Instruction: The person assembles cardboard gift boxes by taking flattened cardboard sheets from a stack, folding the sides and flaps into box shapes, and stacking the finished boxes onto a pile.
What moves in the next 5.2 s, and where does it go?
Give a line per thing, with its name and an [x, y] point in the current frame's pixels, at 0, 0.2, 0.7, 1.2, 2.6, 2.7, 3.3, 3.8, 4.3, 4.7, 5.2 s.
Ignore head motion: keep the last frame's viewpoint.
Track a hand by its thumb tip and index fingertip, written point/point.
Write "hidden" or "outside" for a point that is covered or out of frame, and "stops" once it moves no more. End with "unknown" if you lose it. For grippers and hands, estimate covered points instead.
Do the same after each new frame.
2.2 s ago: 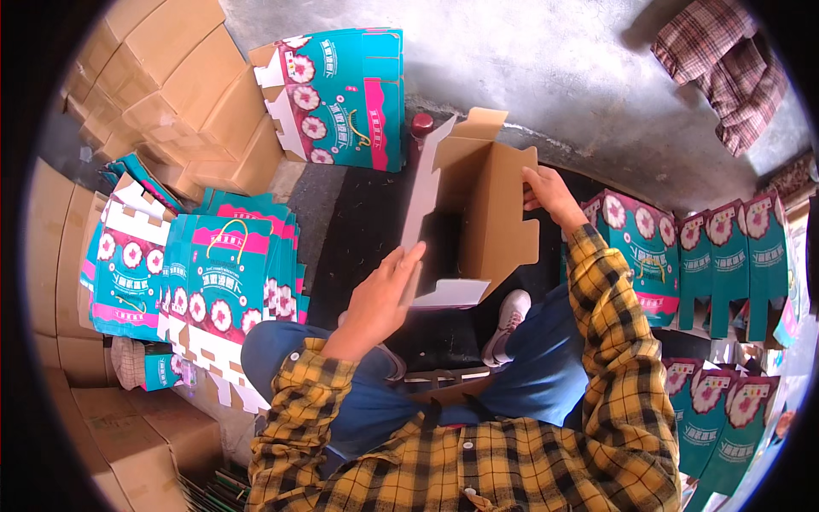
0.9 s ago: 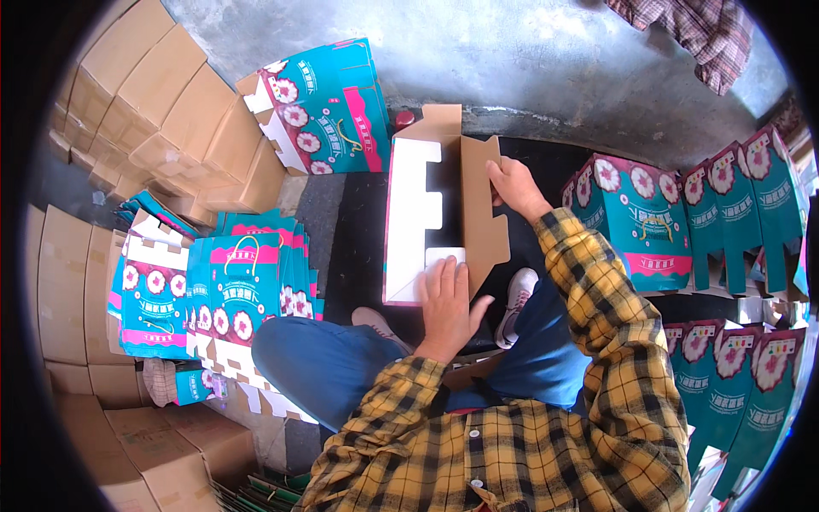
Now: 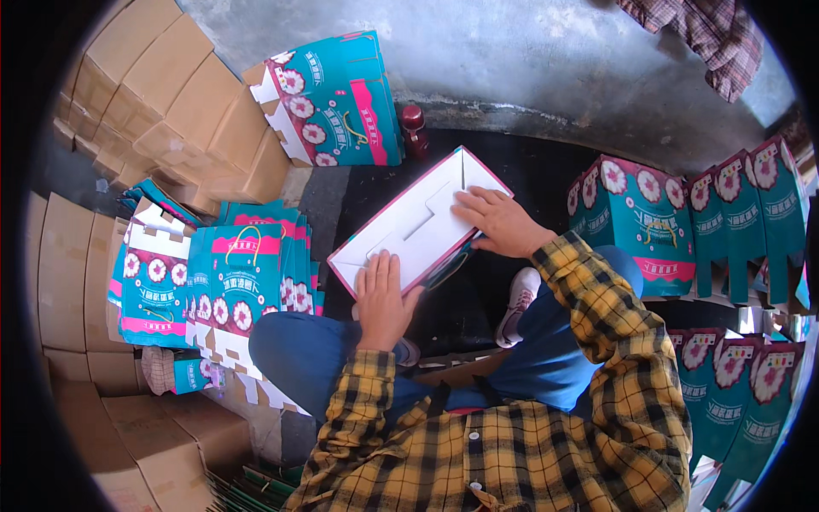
teal and pink cardboard gift box: [420, 228] [421, 228] [417, 234] [451, 269] [431, 236] [434, 237] [434, 237] [444, 236] [440, 240] stops
left hand: [411, 283]/[393, 254] [417, 282]/[399, 255] [374, 270]/[337, 250] [355, 268]/[375, 264] [376, 254]/[373, 256] [374, 247]/[369, 258] [373, 256]/[375, 256] [371, 257]/[375, 258] [355, 248]/[368, 244] [388, 272]/[372, 254] [364, 256]/[373, 262]
right hand: [477, 239]/[458, 206] [474, 233]/[461, 208] [477, 199]/[482, 176] [514, 183]/[501, 203] [499, 203]/[495, 201] [501, 206]/[498, 206] [482, 185]/[498, 196] [493, 156]/[505, 180] [505, 215]/[510, 199] [469, 192]/[489, 208] [489, 215]/[512, 183]

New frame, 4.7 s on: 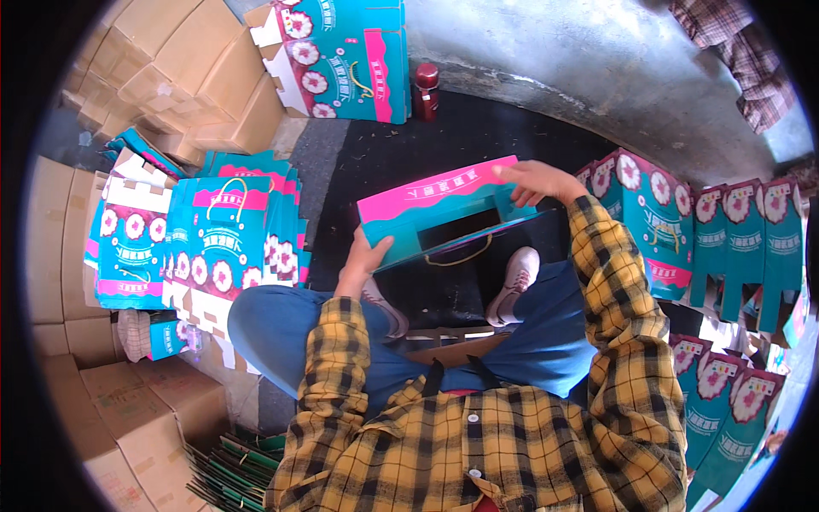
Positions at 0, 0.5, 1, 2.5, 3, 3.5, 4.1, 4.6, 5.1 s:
teal and pink cardboard gift box: [445, 215] [449, 211] [475, 173] [682, 209] stops
teal and pink cardboard gift box: [218, 246] [218, 246] [218, 246] [218, 246] [218, 246] [219, 240] [175, 187] [452, 159] [428, 168]
left hand: [390, 237]/[373, 215] [367, 217]/[374, 225] [405, 207]/[401, 203] [545, 290]/[547, 258] [265, 259]/[272, 255] [243, 274]/[260, 265] [196, 246]/[191, 234] [318, 171]/[320, 151] [396, 216]/[374, 145]
right hand: [495, 164]/[507, 184] [506, 190]/[531, 161] [543, 156]/[571, 146] [692, 300]/[712, 294] [592, 202]/[586, 185] [580, 208]/[574, 192] [583, 215]/[580, 200] [595, 189]/[602, 143] [493, 162]/[491, 172]

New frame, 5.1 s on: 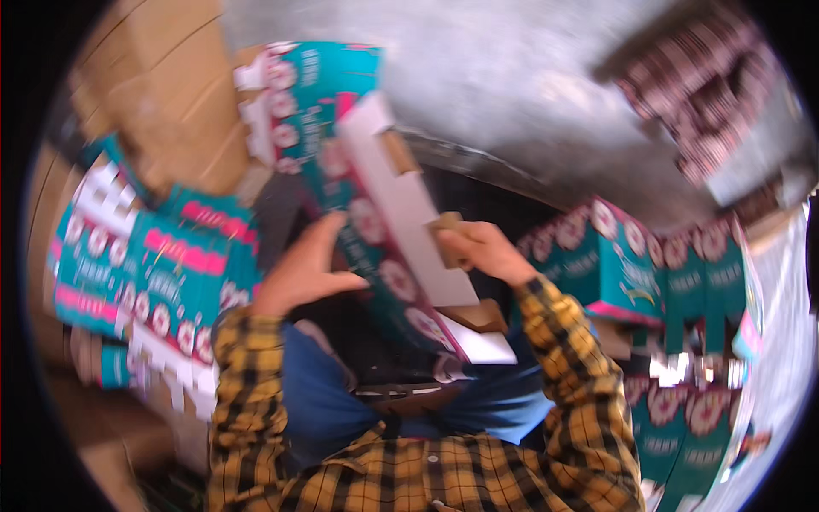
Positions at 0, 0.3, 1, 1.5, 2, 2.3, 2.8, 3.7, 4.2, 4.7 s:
teal and pink cardboard gift box: [397, 237] [418, 267] [452, 227] [443, 237] [450, 239] [454, 239] [455, 230] [443, 262] [435, 268] [435, 268]
left hand: [362, 276]/[345, 209] [432, 304]/[401, 236] [392, 295]/[405, 252] [402, 308]/[413, 252] [395, 318]/[417, 270] [404, 324]/[421, 274] [401, 306]/[404, 292] [431, 335]/[430, 307] [415, 319]/[407, 289] [414, 324]/[402, 293]
right hand: [450, 233]/[447, 242] [456, 221]/[446, 229] [516, 185]/[510, 190] [501, 180]/[496, 187] [496, 166]/[501, 149] [503, 150]/[506, 153] [504, 159]/[511, 163] [496, 198]/[490, 217] [474, 277]/[466, 237] [474, 269]/[473, 249]

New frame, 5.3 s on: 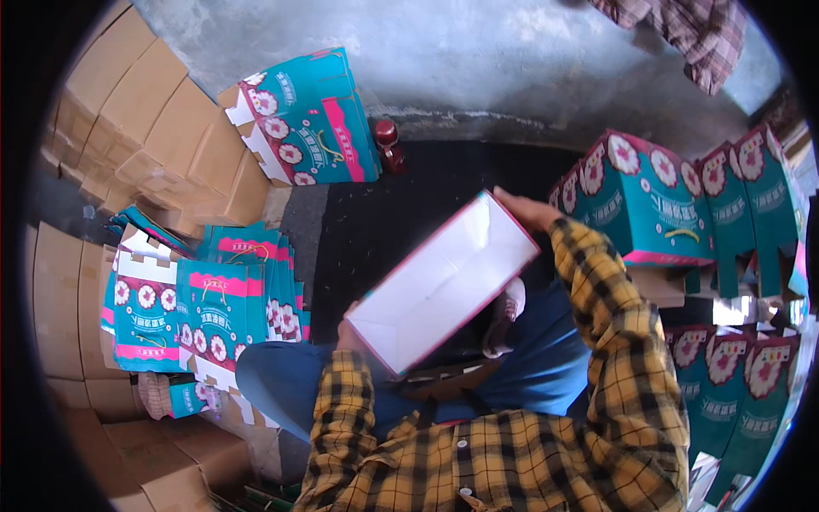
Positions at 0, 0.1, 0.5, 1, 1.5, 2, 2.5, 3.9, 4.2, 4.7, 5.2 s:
teal and pink cardboard gift box: [442, 282] [459, 285] [408, 208] [436, 245] [433, 264] [439, 272] [442, 269] [459, 192] [659, 164] [698, 198] [691, 190]
left hand: [368, 288]/[388, 286] [374, 292]/[387, 292] [328, 284]/[333, 263] [341, 285]/[351, 271] [377, 284]/[372, 287] [367, 293]/[363, 289] [371, 289]/[373, 280] [385, 265]/[374, 247] [604, 248]/[581, 189] [664, 273]/[662, 207] [642, 275]/[656, 239]
right hand: [505, 184]/[504, 213] [506, 192]/[503, 207] [513, 161]/[496, 168] [506, 196]/[500, 215] [467, 231]/[487, 235] [488, 215]/[495, 211] [493, 250]/[499, 215] [559, 190]/[571, 141] [737, 259]/[750, 234] [740, 280]/[743, 269] [698, 320]/[723, 309]

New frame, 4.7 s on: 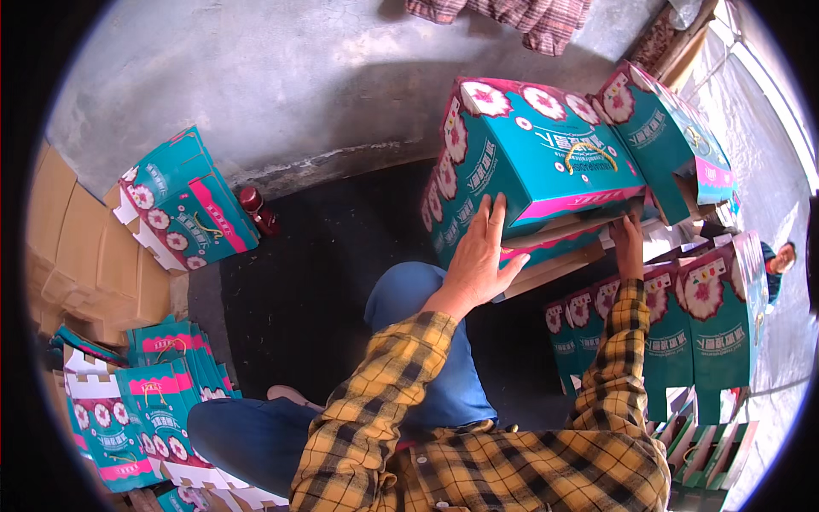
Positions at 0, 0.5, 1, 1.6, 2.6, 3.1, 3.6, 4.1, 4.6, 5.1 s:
teal and pink cardboard gift box: [162, 416] [162, 416] [162, 416] [162, 416] [160, 423] [152, 427] [109, 353] [203, 361] [196, 332] [226, 342]
left hand: [520, 250]/[492, 189] [495, 262]/[496, 223] [434, 370]/[433, 338] [273, 429]/[252, 412] [191, 442]/[200, 435] [162, 441]/[166, 435] [124, 414]/[118, 405] [192, 381]/[184, 372] [218, 359]/[168, 329] [294, 365]/[238, 321]
right hand: [624, 213]/[624, 201] [588, 270]/[611, 249] [409, 372]/[394, 342] [507, 335]/[557, 275] [310, 313]/[292, 302] [322, 316]/[307, 302] [344, 312]/[332, 298] [339, 288]/[315, 253] [287, 307]/[289, 309] [270, 305]/[270, 311]

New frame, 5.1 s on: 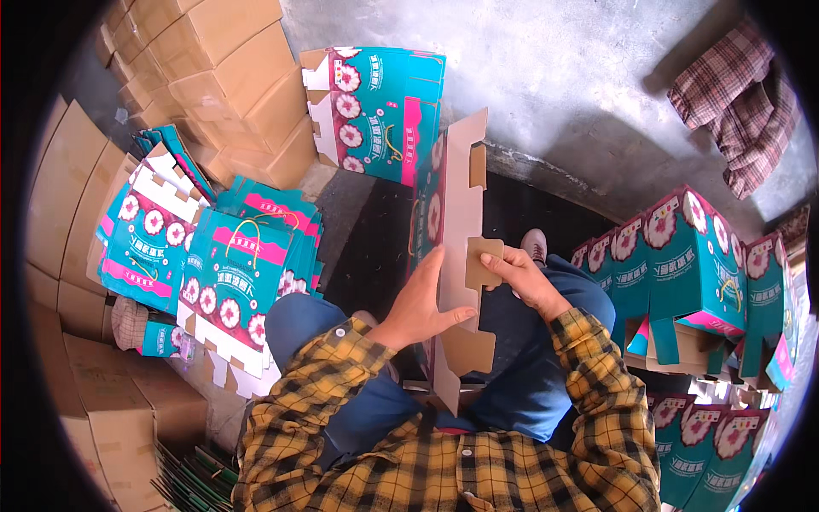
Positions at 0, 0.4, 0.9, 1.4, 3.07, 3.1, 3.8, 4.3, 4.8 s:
teal and pink cardboard gift box: [454, 256] [460, 256] [464, 270] [505, 251] [518, 270] [520, 267] [475, 266] [468, 258] [465, 262]
left hand: [471, 311]/[440, 243] [471, 318]/[447, 255] [442, 273]/[440, 239] [416, 307]/[427, 267] [501, 332]/[500, 309] [493, 334]/[494, 311] [402, 288]/[388, 262] [426, 301]/[411, 269] [424, 302]/[413, 276]
right hand: [486, 251]/[471, 255] [489, 245]/[477, 249] [485, 245]/[478, 248] [533, 201]/[531, 210] [536, 202]/[536, 204] [539, 197]/[540, 199] [505, 250]/[511, 218] [485, 283]/[482, 245] [485, 284]/[480, 260]

